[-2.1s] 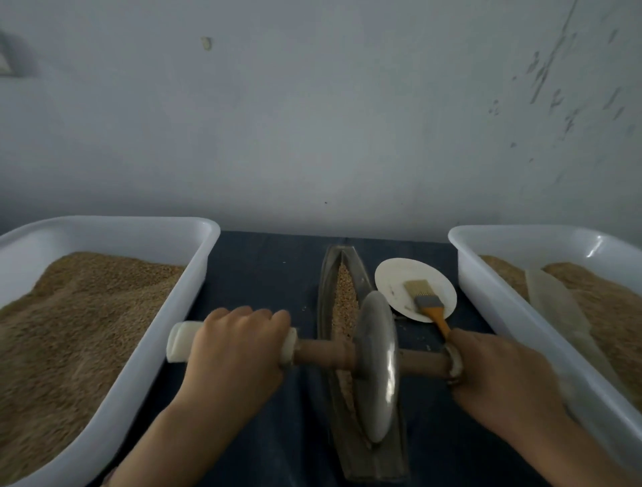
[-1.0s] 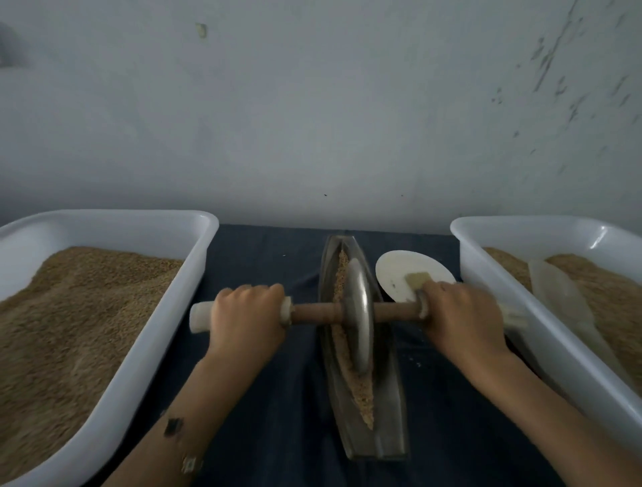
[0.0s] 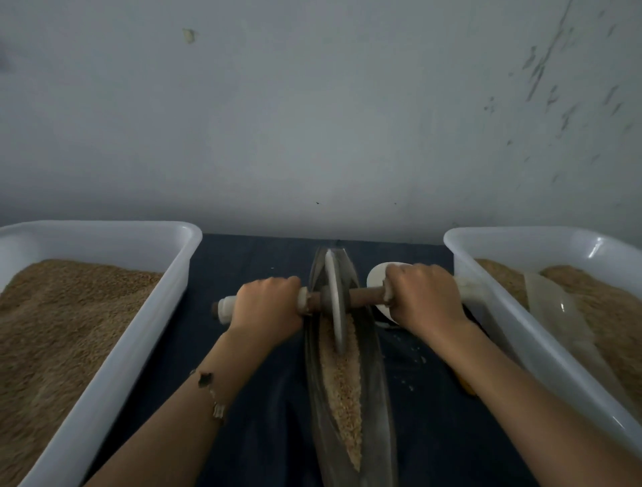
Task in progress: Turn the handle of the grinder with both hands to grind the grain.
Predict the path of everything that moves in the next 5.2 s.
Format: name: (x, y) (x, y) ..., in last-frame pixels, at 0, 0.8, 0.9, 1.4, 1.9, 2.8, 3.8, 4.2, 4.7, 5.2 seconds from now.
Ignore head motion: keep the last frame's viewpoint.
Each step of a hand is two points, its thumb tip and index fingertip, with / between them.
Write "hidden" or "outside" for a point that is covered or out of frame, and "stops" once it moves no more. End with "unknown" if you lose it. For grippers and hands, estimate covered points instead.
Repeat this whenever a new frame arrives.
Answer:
metal grinding wheel with wooden axle handles: (335, 299) (340, 255) (340, 255) (357, 363) (336, 312) (350, 383) (349, 373) (347, 333) (343, 306) (349, 368)
left hand: (302, 302)/(298, 299) (286, 252)/(281, 252) (285, 251)/(281, 252) (280, 361)/(272, 356) (275, 317)/(271, 319) (268, 374)/(257, 380) (268, 376)/(258, 377) (284, 325)/(278, 324) (286, 299)/(283, 297) (260, 396)/(260, 383)
right hand: (396, 294)/(395, 290) (396, 258)/(397, 255) (395, 259)/(398, 254) (444, 378)/(439, 365) (400, 302)/(403, 297) (437, 404)/(439, 380) (438, 386)/(436, 370) (396, 335)/(404, 325) (397, 304)/(402, 303) (435, 375)/(433, 359)

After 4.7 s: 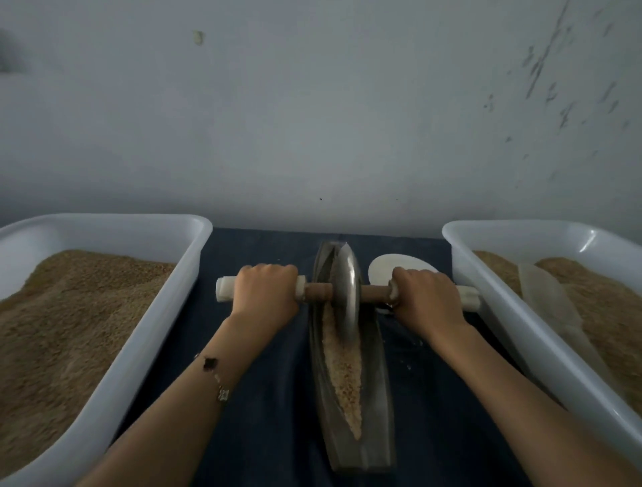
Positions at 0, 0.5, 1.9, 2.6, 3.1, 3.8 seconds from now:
metal grinding wheel with wooden axle handles: (346, 292) (351, 346) (341, 288) (356, 340) (347, 299) (343, 311)
left hand: (293, 285)/(289, 284) (269, 372)/(270, 357) (273, 287)/(272, 291) (274, 324)/(270, 325) (276, 304)/(273, 300) (267, 311)/(263, 316)
right hand: (397, 291)/(402, 289) (432, 355)/(430, 338) (411, 293)/(409, 285) (428, 349)/(422, 333) (405, 299)/(409, 295) (417, 308)/(419, 307)

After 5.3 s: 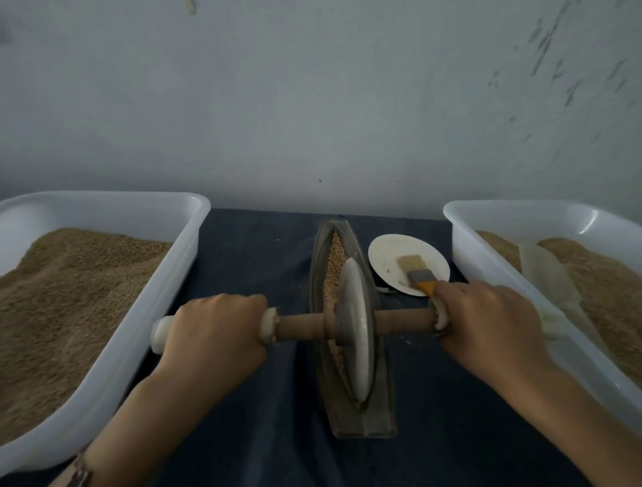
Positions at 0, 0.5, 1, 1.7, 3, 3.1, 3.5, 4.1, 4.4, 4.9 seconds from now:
metal grinding wheel with wooden axle handles: (354, 326) (340, 255) (359, 326) (344, 231) (341, 237) (341, 234) (347, 276) (348, 297) (339, 247) (353, 298)
left hand: (258, 323)/(249, 326) (275, 256)/(273, 258) (271, 316)/(270, 317) (285, 224)/(283, 224) (282, 237)/(281, 237) (283, 232)/(282, 231) (284, 271)/(279, 271) (274, 295)/(273, 297) (283, 247)/(281, 249) (284, 293)/(280, 288)
right hand: (454, 343)/(446, 322) (405, 253)/(402, 247) (450, 336)/(448, 327) (402, 235)/(401, 231) (405, 240)/(403, 235) (405, 239)/(404, 234) (405, 275)/(410, 275) (418, 294)/(419, 291) (400, 242)/(397, 236) (427, 306)/(426, 297)

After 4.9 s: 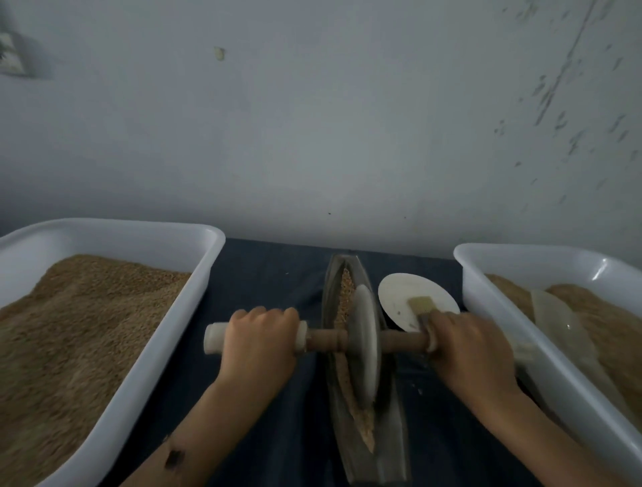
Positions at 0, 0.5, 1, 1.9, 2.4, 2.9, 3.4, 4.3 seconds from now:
metal grinding wheel with wooden axle handles: (364, 342) (362, 308) (358, 307) (351, 271) (363, 339) (361, 324) (355, 306) (350, 295)
left hand: (295, 333)/(291, 329) (303, 296)/(300, 293) (296, 298)/(293, 295) (291, 265)/(289, 268) (284, 339)/(278, 337) (281, 326)/(280, 325) (286, 297)/(283, 298) (285, 292)/(283, 292)
right hand: (439, 353)/(439, 345) (416, 314)/(415, 311) (422, 315)/(426, 316) (408, 272)/(405, 268) (443, 344)/(438, 334) (430, 329)/(432, 324) (427, 313)/(426, 309) (417, 293)/(413, 288)

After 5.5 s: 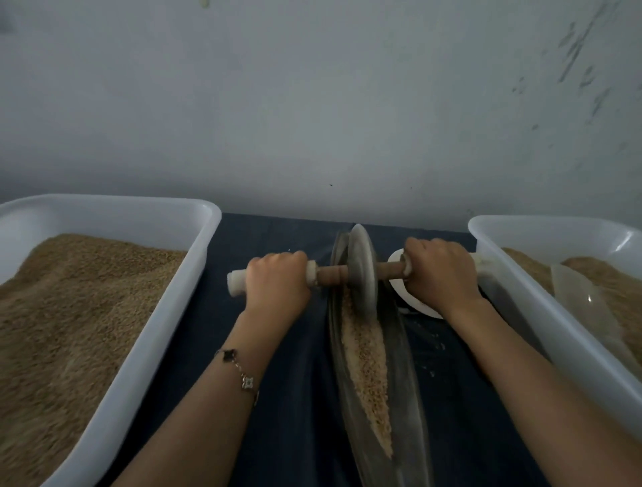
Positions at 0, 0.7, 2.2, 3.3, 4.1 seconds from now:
metal grinding wheel with wooden axle handles: (361, 272) (381, 373) (367, 268) (368, 301) (390, 364)
left hand: (302, 275)/(299, 272) (285, 358)/(284, 350) (305, 259)/(301, 259) (300, 296)/(297, 294) (281, 406)/(292, 375)
right hand: (421, 278)/(418, 270) (449, 382)/(471, 368) (422, 264)/(421, 265) (423, 302)/(427, 297) (473, 385)/(479, 377)

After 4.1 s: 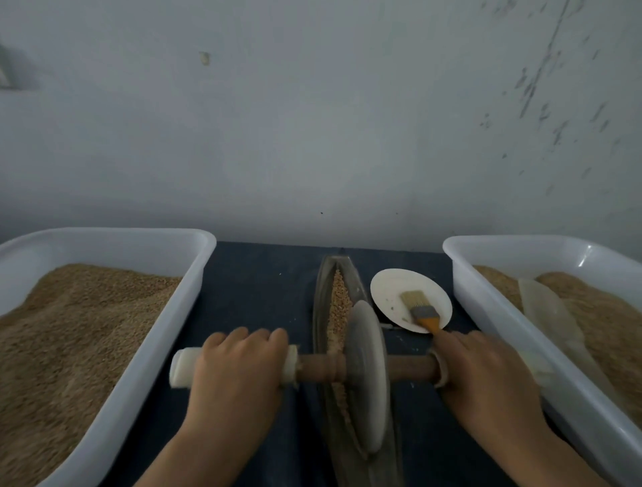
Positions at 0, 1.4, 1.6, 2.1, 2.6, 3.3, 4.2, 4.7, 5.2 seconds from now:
metal grinding wheel with wooden axle handles: (367, 373) (360, 360) (346, 302) (360, 322) (351, 341) (348, 318) (343, 287) (363, 369) (347, 277)
left hand: (267, 416)/(276, 383) (270, 394)/(278, 371) (289, 300)/(287, 297) (295, 311)/(295, 306) (282, 335)/(278, 338) (283, 316)/(279, 314) (285, 289)/(285, 289) (272, 381)/(270, 375) (286, 273)/(288, 270)
right hand: (447, 393)/(447, 382) (422, 373)/(421, 349) (397, 298)/(402, 290) (413, 321)/(413, 321) (427, 361)/(420, 343) (412, 321)/(414, 318) (404, 283)/(400, 279) (452, 383)/(449, 367) (402, 275)/(404, 273)

